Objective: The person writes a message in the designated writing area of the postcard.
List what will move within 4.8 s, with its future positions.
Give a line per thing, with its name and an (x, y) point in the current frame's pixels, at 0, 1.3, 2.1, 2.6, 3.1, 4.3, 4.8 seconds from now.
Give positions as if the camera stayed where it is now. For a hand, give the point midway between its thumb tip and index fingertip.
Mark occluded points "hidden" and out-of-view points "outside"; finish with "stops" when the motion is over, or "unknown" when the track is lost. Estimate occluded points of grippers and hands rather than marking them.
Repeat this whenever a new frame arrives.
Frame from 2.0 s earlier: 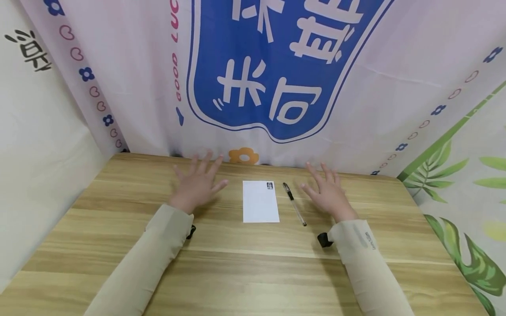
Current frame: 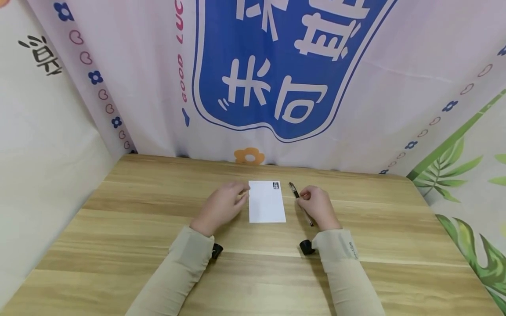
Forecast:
clear pen with black grip: (301, 205) (293, 203) (281, 201) (276, 203) (276, 199) (275, 179) (282, 184)
pen cap with black clip: (292, 187) (279, 191) (264, 192) (259, 196) (258, 195) (252, 183) (257, 187)
left hand: (242, 192) (252, 201) (250, 195) (248, 192) (246, 192) (241, 183) (247, 187)
right hand: (292, 198) (285, 203) (273, 202) (267, 204) (266, 199) (265, 186) (268, 185)

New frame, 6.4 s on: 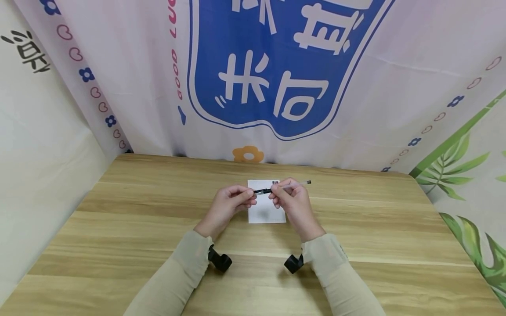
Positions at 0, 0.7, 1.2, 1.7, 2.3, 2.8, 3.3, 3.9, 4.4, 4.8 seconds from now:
clear pen with black grip: (282, 188) (283, 189) (319, 175) (321, 173) (312, 177) (305, 180) (302, 182) stops
pen cap with black clip: (258, 192) (258, 194) (247, 189) (238, 187) (223, 179) (217, 182) (215, 188) (207, 190) stops
left hand: (248, 192) (247, 194) (238, 190) (229, 186) (212, 179) (207, 182) (204, 187) (199, 187) (199, 189) (194, 188)
right hand: (266, 187) (267, 189) (300, 173) (305, 170) (294, 175) (287, 178) (285, 180) stops

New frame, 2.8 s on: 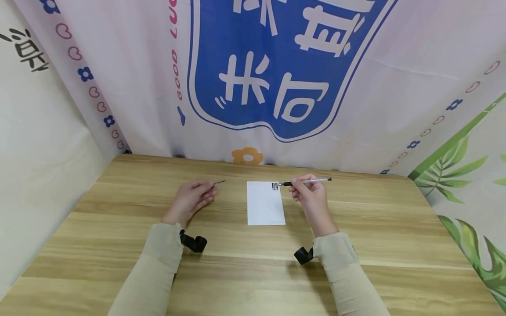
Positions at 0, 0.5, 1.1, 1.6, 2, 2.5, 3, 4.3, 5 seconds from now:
clear pen with black grip: (304, 182) (302, 184) (298, 186) (298, 186) (299, 186) (300, 185) (301, 185) (299, 186) (295, 188)
pen cap with black clip: (217, 183) (214, 189) (206, 191) (207, 192) (206, 193) hidden hidden (206, 193) (206, 193)
left hand: (207, 183) (203, 188) (199, 188) (198, 190) (193, 189) (209, 184) (229, 186) (246, 212) (244, 212)

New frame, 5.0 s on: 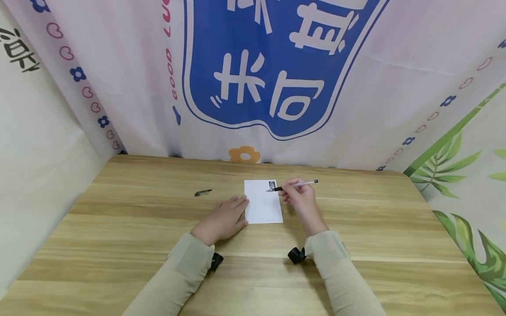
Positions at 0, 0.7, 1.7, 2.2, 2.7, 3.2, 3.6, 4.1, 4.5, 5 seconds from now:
clear pen with black grip: (292, 186) (280, 182) (272, 177) (271, 178) (269, 179) stops
right hand: (276, 185) (262, 182) (254, 176) (254, 177) stops

